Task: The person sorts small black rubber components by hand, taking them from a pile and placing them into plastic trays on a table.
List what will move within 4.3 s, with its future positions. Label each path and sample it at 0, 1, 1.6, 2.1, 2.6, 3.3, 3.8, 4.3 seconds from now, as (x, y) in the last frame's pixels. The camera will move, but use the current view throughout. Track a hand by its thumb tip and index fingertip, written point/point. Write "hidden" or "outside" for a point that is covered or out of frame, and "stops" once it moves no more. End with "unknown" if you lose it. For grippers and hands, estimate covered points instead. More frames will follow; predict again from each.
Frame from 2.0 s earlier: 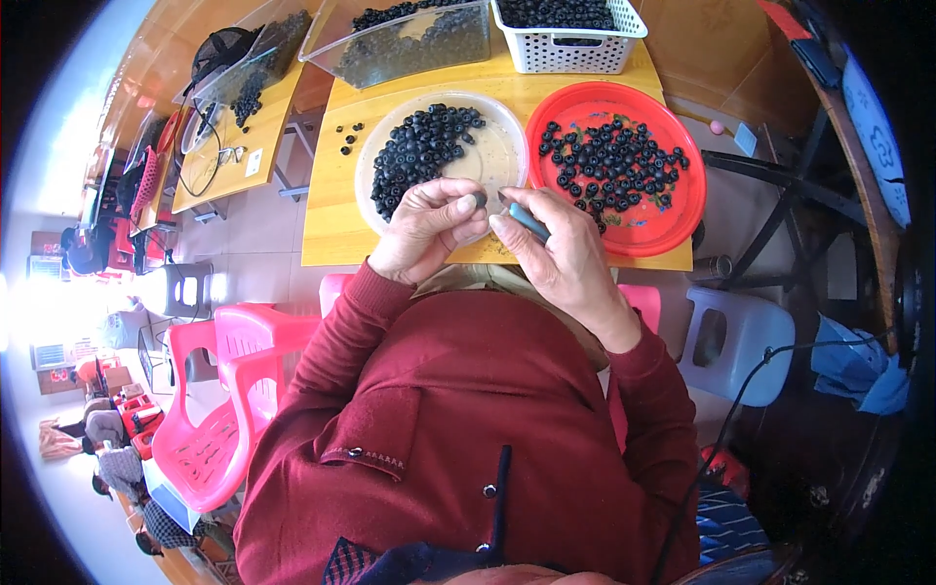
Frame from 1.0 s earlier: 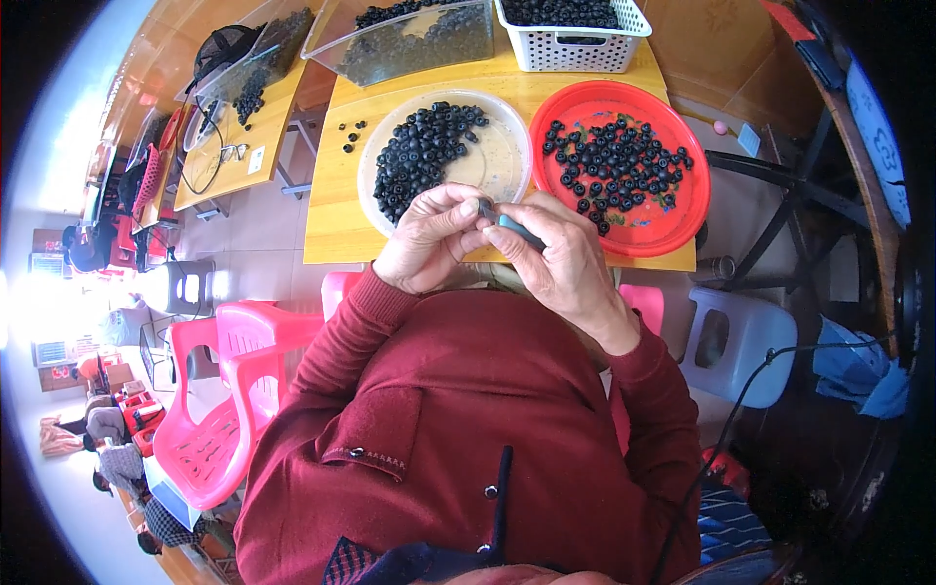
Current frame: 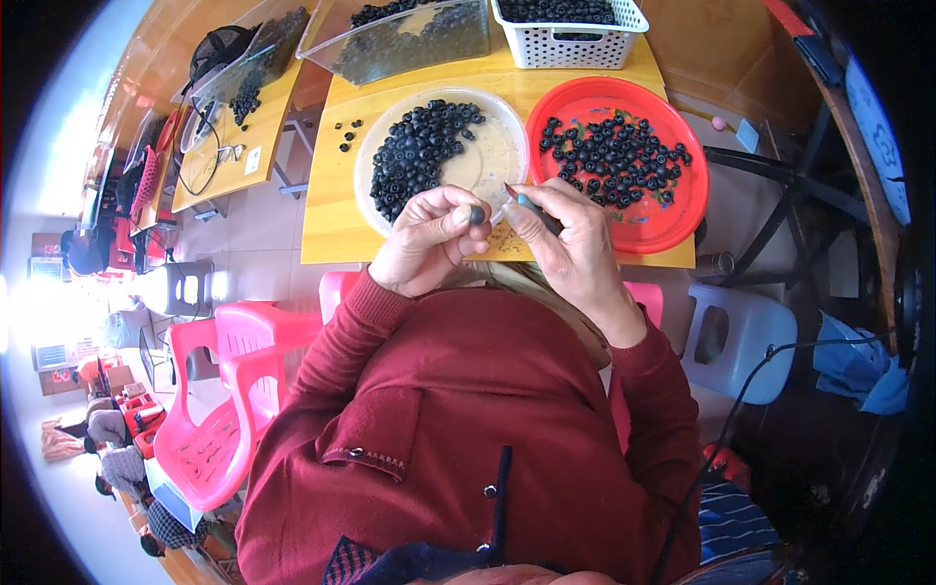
small knife with teal and grey handle: (532, 209) (549, 222) (598, 194) (589, 199) (563, 209) (532, 218) (514, 222) (512, 223)
small black rubber component: (477, 215) hidden (565, 173) hidden hidden hidden hidden hidden
small black rubber component: hidden hidden hidden hidden (462, 195) (480, 199) stops
left hand: (461, 211)/(469, 207) (478, 217)/(472, 208) (437, 202)/(437, 187) (437, 205)/(449, 195) (461, 208)/(462, 193) (461, 201)/(470, 186) stops
right hand: (509, 210)/(513, 190) (509, 220)/(513, 201) (560, 183)/(571, 166) (552, 188)/(559, 174) (530, 199)/(536, 189) (504, 220)/(512, 201) (498, 221)/(499, 199) (497, 225)/(496, 201)

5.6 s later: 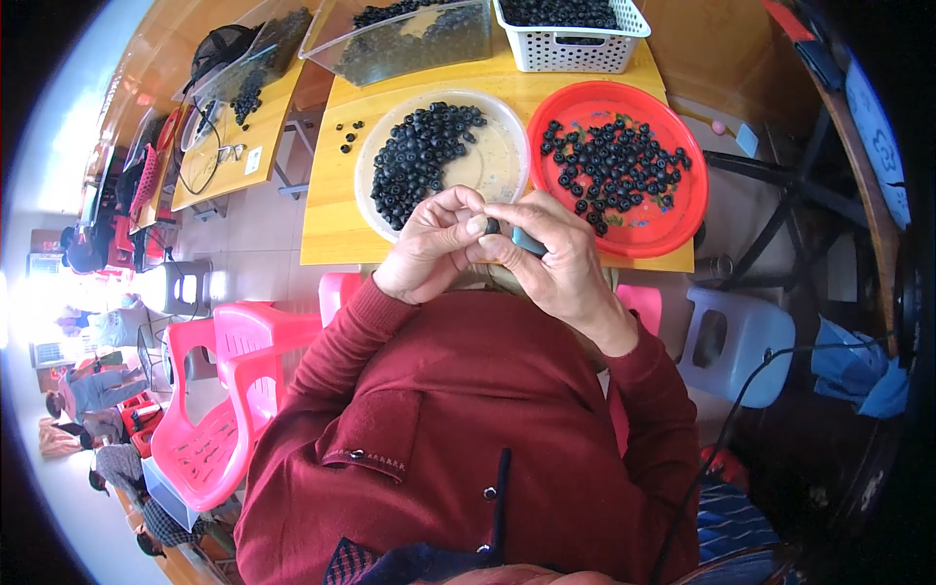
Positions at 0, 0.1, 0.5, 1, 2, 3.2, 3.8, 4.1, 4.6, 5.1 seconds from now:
small knife with teal and grey handle: (525, 240) (532, 241) (601, 193) (592, 198) (568, 209) (541, 213) (523, 223) (518, 223) stops
small black rubber component: hidden hidden hidden hidden (476, 183) (483, 193) (485, 196) stops
left hand: (475, 220)/(482, 205) (479, 219)/(484, 203) (449, 182)/(447, 163) (459, 164)/(462, 149) (467, 186)/(477, 176) (464, 196)/(473, 181) (464, 197)/(475, 185) stops
right hand: (488, 243)/(490, 209) (497, 238)/(503, 209) (576, 183)/(592, 156) (562, 189)/(575, 168) (538, 203)/(546, 186) (519, 214)/(524, 190) (503, 225)/(504, 203) (499, 228)/(499, 201) stops

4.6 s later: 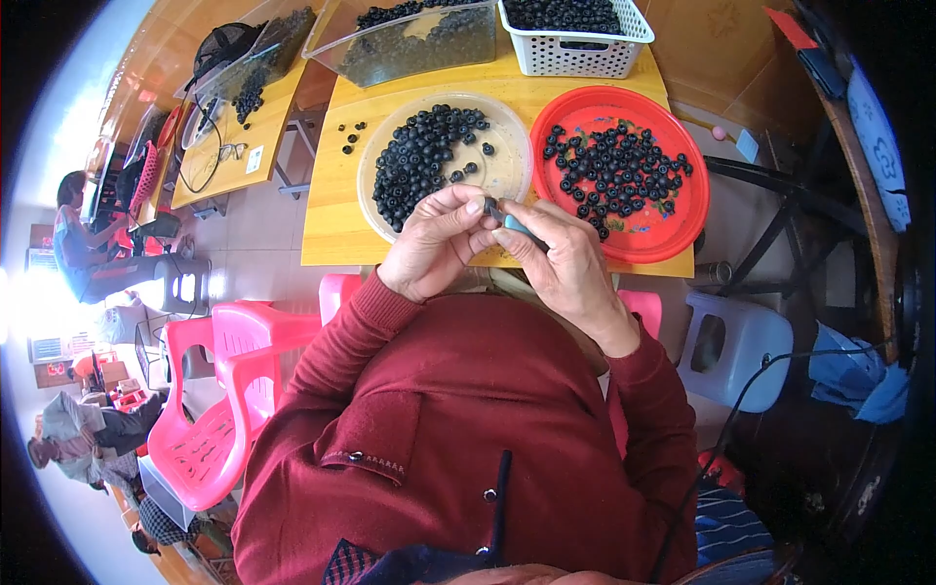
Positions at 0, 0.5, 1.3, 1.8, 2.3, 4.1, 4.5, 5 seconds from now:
small black rubber component: (490, 205) (489, 203) (488, 208) (489, 213) (500, 228) hidden hidden hidden
left hand: (469, 205)/(478, 196) (469, 202)/(479, 195) (469, 208)/(478, 204) (469, 212)/(479, 207) (480, 221)/(485, 217) (466, 199)/(480, 185) (467, 202)/(478, 184) (473, 211)/(484, 194)

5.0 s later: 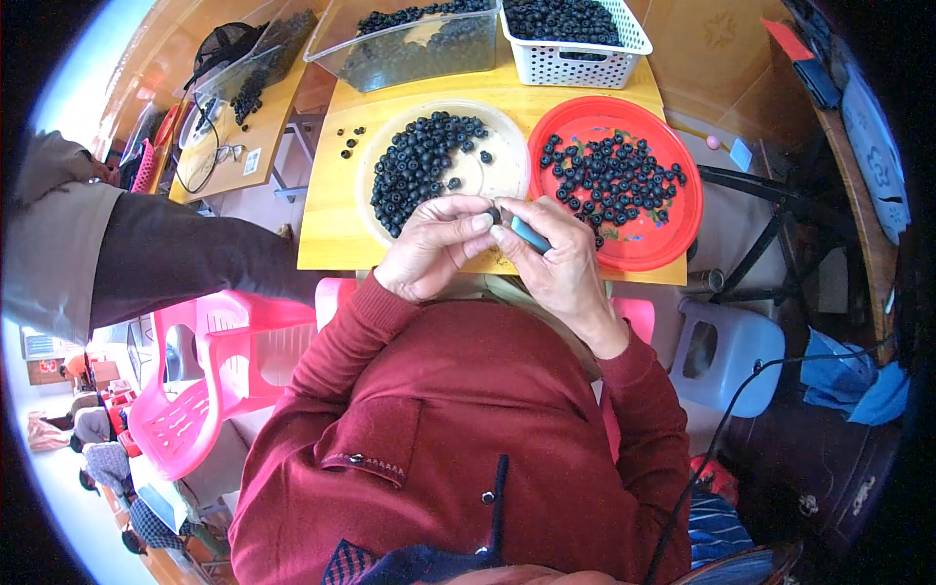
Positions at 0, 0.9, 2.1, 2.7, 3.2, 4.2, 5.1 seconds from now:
small knife with teal and grey handle: (525, 231) (512, 230) (537, 210) (577, 230) (625, 200) (613, 216) (568, 234)
small black rubber component: (493, 215) (489, 211) (484, 223) (551, 209) hidden hidden hidden
left hand: (470, 219)/(482, 202) (468, 210)/(487, 196) (464, 223)/(482, 211) (500, 229)/(505, 220) (431, 206)/(427, 199) (148, 203)/(129, 201) (274, 222)/(220, 198)
right hand: (499, 233)/(501, 202) (494, 233)/(501, 200) (529, 213)/(529, 190) (550, 221)/(555, 198) (604, 192)/(617, 170) (586, 203)/(590, 186) (550, 230)/(554, 202)

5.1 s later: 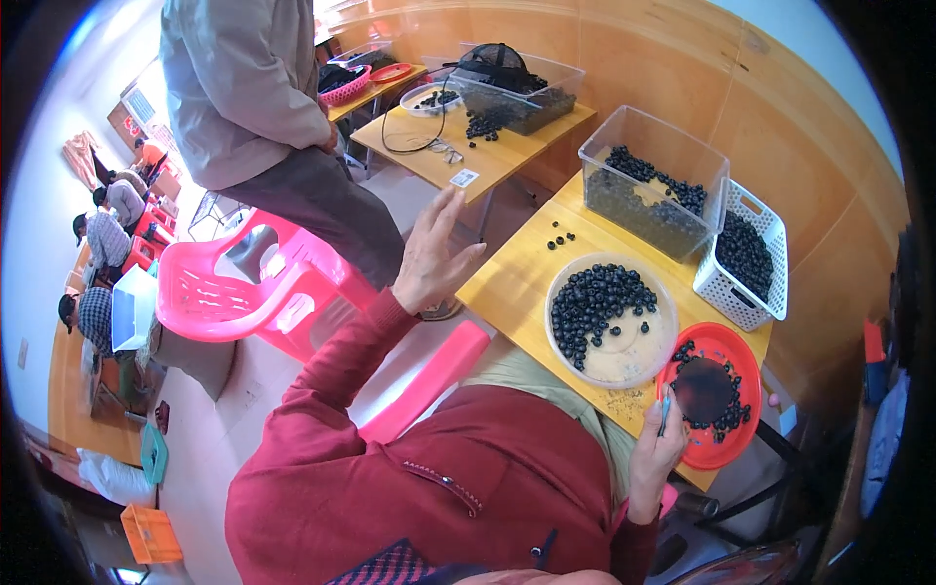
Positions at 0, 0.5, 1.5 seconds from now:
small knife with teal and grey handle: (664, 412) (659, 413) (639, 413)
left hand: (477, 248)/(458, 192) (474, 236)/(432, 153) (531, 325)/(531, 263)
right hand: (657, 403)/(667, 386) (652, 405)/(657, 391) (633, 403)/(639, 389)

